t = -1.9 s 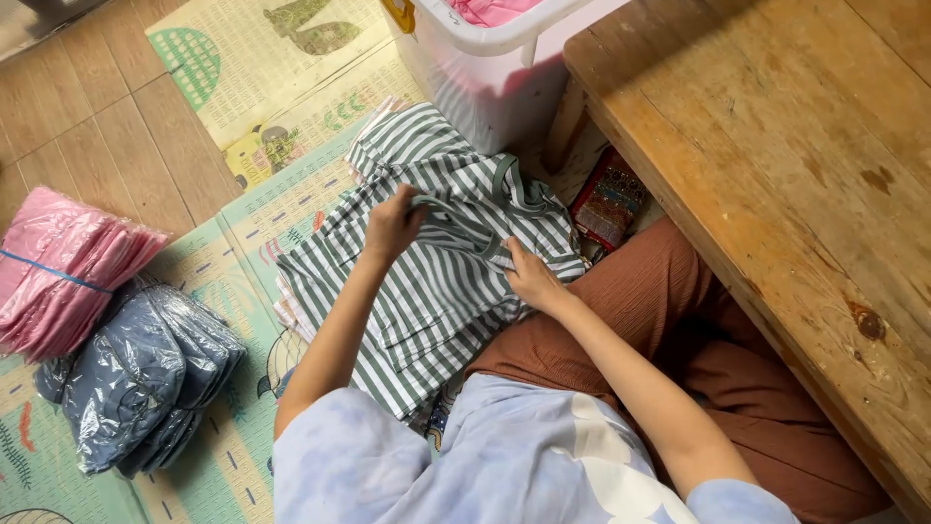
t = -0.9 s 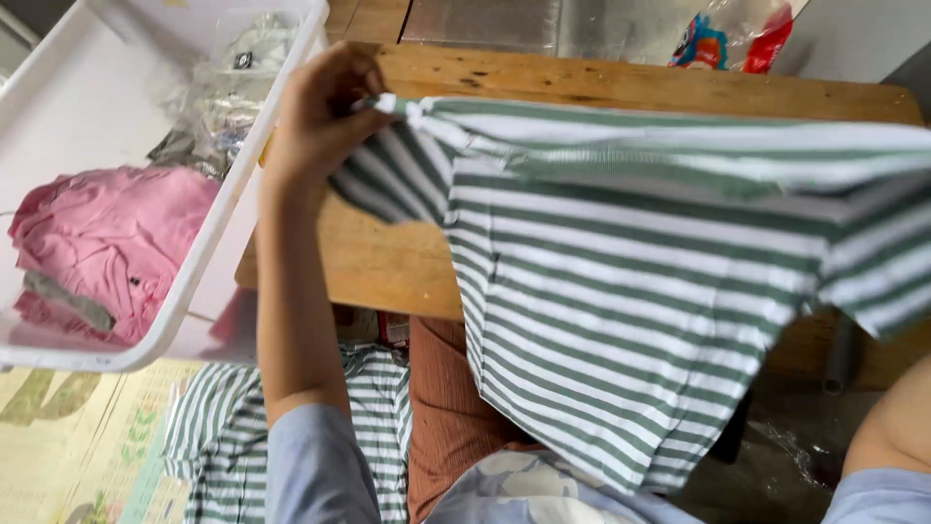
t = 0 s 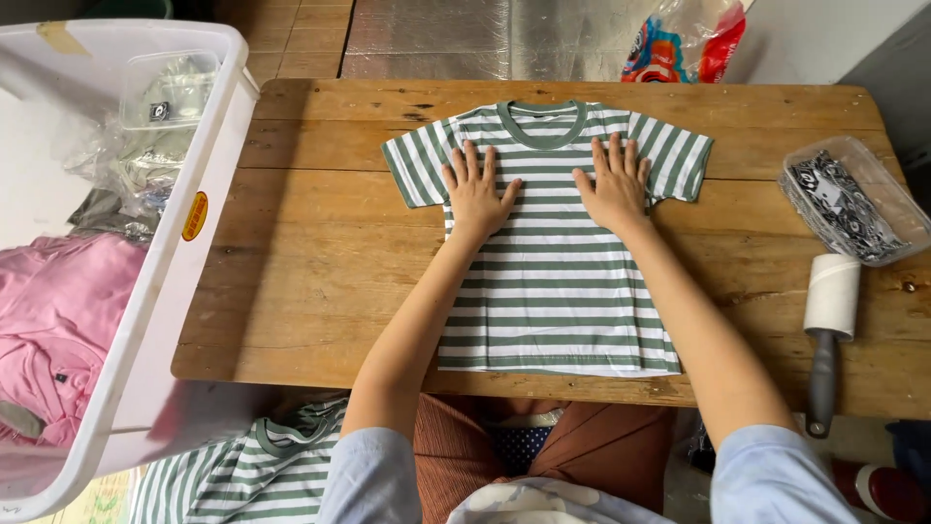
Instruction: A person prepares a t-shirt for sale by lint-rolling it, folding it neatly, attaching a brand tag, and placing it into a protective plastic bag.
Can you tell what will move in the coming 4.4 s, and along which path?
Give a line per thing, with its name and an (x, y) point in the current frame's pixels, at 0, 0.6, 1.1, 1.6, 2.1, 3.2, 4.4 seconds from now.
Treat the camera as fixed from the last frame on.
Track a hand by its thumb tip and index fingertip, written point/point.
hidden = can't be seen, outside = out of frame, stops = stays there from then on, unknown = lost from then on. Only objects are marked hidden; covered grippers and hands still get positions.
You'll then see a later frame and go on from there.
white lint roller with gray handle: (829, 329) (824, 325) (705, 187) (727, 167) (646, 185) (704, 212) (570, 316)
left hand: (521, 179)/(490, 149) (595, 264)/(571, 207) (597, 262)/(573, 208) (595, 261)/(573, 208) (593, 261)/(572, 209) (580, 250)/(571, 209) (486, 217)/(483, 185)
right hand: (574, 170)/(596, 141) (824, 344)/(880, 350) (718, 222)/(731, 214) (729, 183)/(747, 180) (651, 203)/(666, 198) (701, 242)/(716, 247) (581, 316)/(577, 313)

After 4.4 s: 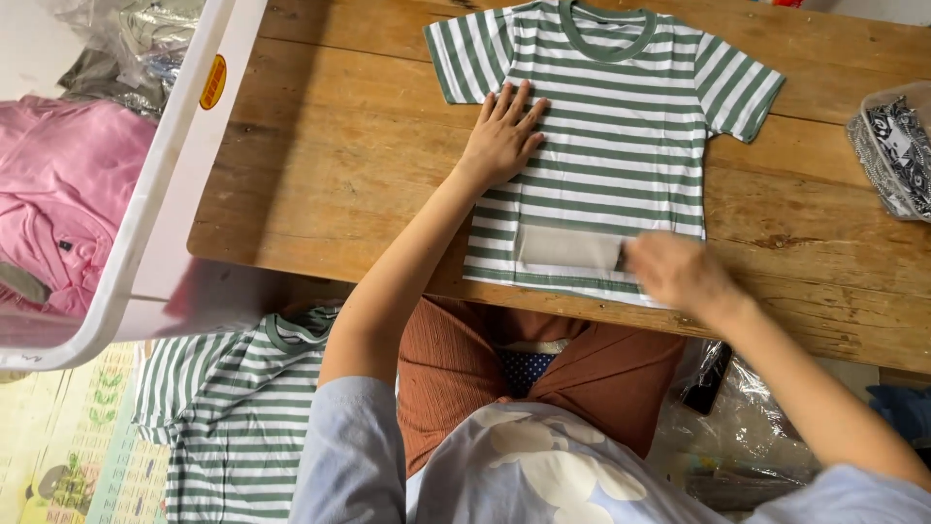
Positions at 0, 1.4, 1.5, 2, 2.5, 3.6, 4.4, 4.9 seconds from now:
green and white striped t-shirt: (599, 153) (599, 153) (599, 153) (599, 153) (599, 153) (599, 153) (685, 184) (646, 246)
white lint roller with gray handle: (611, 252) (567, 35) (568, 24) (506, 37) (623, 198) (794, 240) stops
left hand: (542, 133)/(544, 97) (542, 271)/(537, 210) (541, 270)/(535, 210) (540, 270)/(533, 209) (551, 271)/(544, 209) (489, 217)/(488, 189) (502, 170)/(505, 133) (411, 180)/(396, 146)
right hand: (630, 250)/(627, 246) (573, 39)/(598, 49) (578, 23)/(601, 37) (516, 39)/(533, 44) (637, 212)/(648, 218) (572, 272)/(594, 221) (899, 187)/(895, 176) outside/(917, 256)

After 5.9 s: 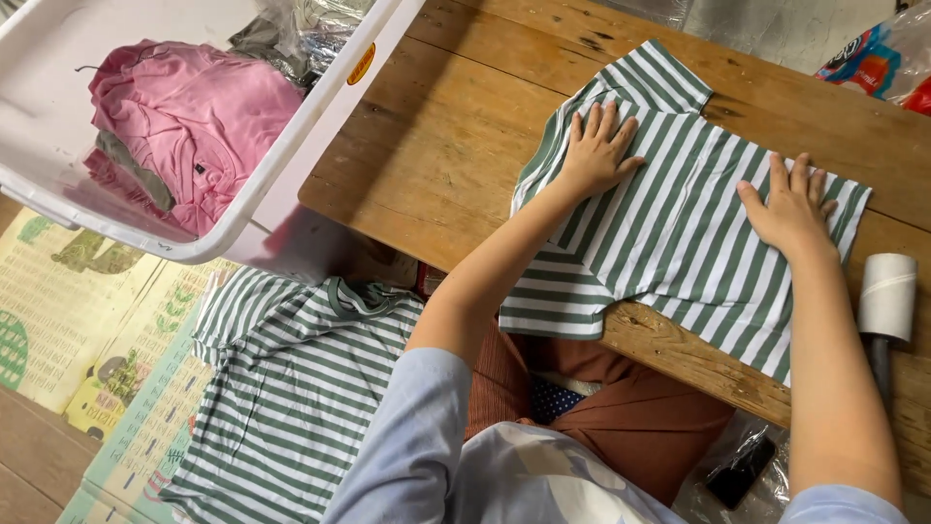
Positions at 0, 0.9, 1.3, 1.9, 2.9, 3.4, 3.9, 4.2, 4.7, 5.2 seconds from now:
white lint roller with gray handle: (883, 330) (882, 335) (769, 296) (728, 297) (902, 230) (713, 188) (663, 141) (665, 92) (731, 1) (633, 213)
left hand: (641, 160)/(633, 117) (621, 233)/(609, 177) (644, 244)/(635, 191) (675, 285)/(668, 226) (730, 357)/(737, 296) (718, 334)/(705, 283) (709, 324)/(695, 275) (707, 320)/(694, 271) (701, 314)/(692, 264) (537, 218)/(551, 189)
right hand: (745, 182)/(777, 157) (874, 375)/(882, 385) (778, 341)/(795, 334) (740, 342)/(749, 333) (915, 256)/(929, 277) (742, 200)/(754, 199) (691, 144)/(689, 138) (691, 97)/(696, 97) (738, 33)/(744, 39) (649, 240)/(661, 243)

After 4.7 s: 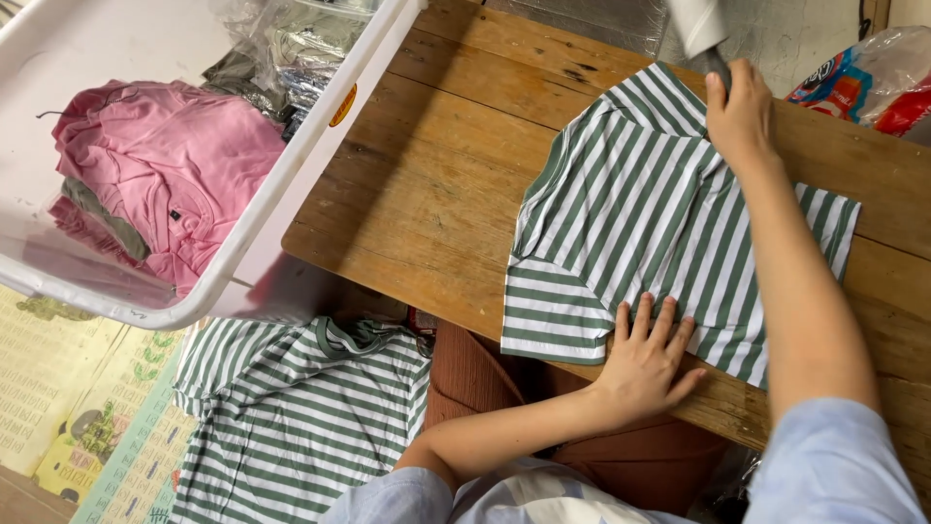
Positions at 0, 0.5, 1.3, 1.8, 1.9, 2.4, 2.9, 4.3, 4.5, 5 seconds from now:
white lint roller with gray handle: (706, 41) (621, 256) (579, 291) (603, 306) (586, 327) (707, 370) (829, 314) (827, 119) (895, 267) (908, 352)
left hand: (701, 370)/(688, 315) (525, 269)/(538, 240) (471, 240)/(498, 227) (534, 241)/(541, 211) (554, 246)/(560, 223) (683, 302)/(683, 250) (671, 302)/(671, 248) (662, 302)/(666, 247) (659, 298)/(662, 242) (597, 321)/(631, 286)
right hand: (716, 75)/(721, 79) (642, 288)/(653, 288) (601, 324)/(618, 325) (626, 342)/(640, 341) (604, 369)/(621, 358) (717, 414)/(732, 420) (831, 354)/(836, 368) (835, 159)/(843, 170) (897, 313)/(913, 316) (883, 416)/(914, 387)

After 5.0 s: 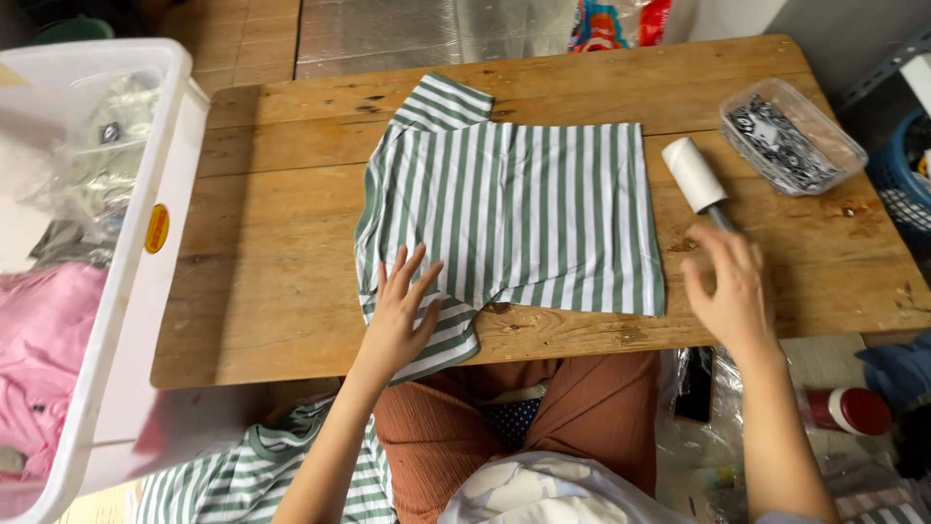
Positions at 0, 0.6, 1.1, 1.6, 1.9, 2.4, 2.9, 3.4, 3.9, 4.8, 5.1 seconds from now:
green and white striped t-shirt: (503, 215) (500, 217) (509, 191) (504, 192) (502, 193) (504, 200) (504, 200) (506, 207) (503, 211) (510, 221) (511, 220)
left hand: (437, 305)/(441, 263) (384, 374)/(394, 358) (351, 163)/(359, 161) (360, 252)/(345, 229) (354, 250)/(351, 231) (400, 245)/(417, 213) (476, 265)/(440, 215) (418, 139)/(399, 118) (418, 123)/(415, 118) (377, 213)/(391, 198) (397, 170)/(397, 167)
right hand: (689, 262)/(692, 229) (652, 312)/(645, 303) (650, 197)/(654, 179) (638, 244)/(641, 223) (643, 241)/(638, 233) (617, 241)/(595, 219) (564, 260)/(584, 218) (596, 152)/(588, 125) (599, 144)/(593, 143) (621, 186)/(622, 178) (609, 171)/(604, 159)

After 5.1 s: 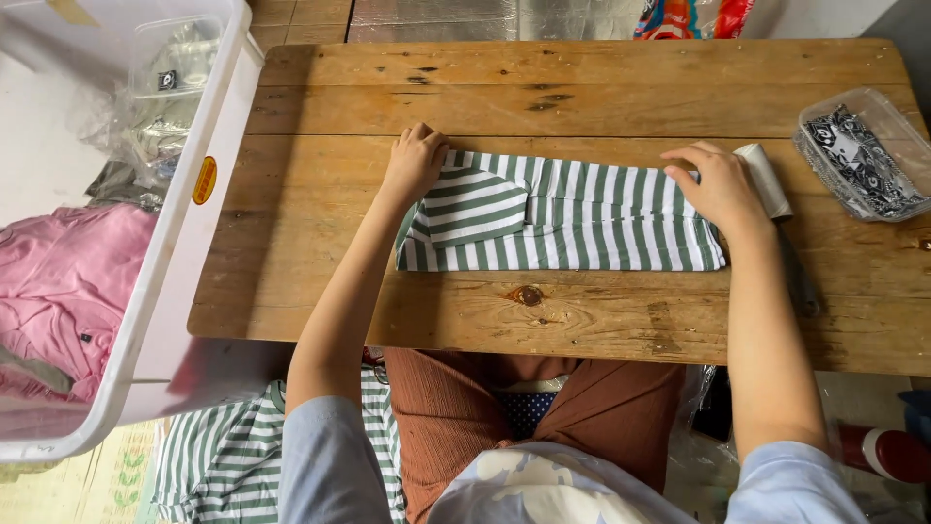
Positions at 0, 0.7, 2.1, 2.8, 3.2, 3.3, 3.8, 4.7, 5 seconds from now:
green and white striped t-shirt: (557, 213) (557, 205) (553, 210) (553, 210) (555, 209) (556, 210) (545, 216) (476, 194) (479, 198)
left hand: (443, 148)/(443, 144) (443, 148)/(434, 141) (524, 185)/(497, 141) (608, 245)/(586, 189) (609, 244)/(590, 189) (611, 244)/(592, 190) (606, 209)/(590, 160) (501, 158)/(492, 152) (447, 180)/(446, 184)
right hand: (672, 171)/(668, 157) (676, 158)/(674, 158) (658, 186)/(681, 151) (680, 184)/(713, 179) (689, 185)/(724, 189) (689, 187)/(723, 189) (683, 161)/(686, 160) (541, 170)/(530, 142) (510, 208)/(523, 170)

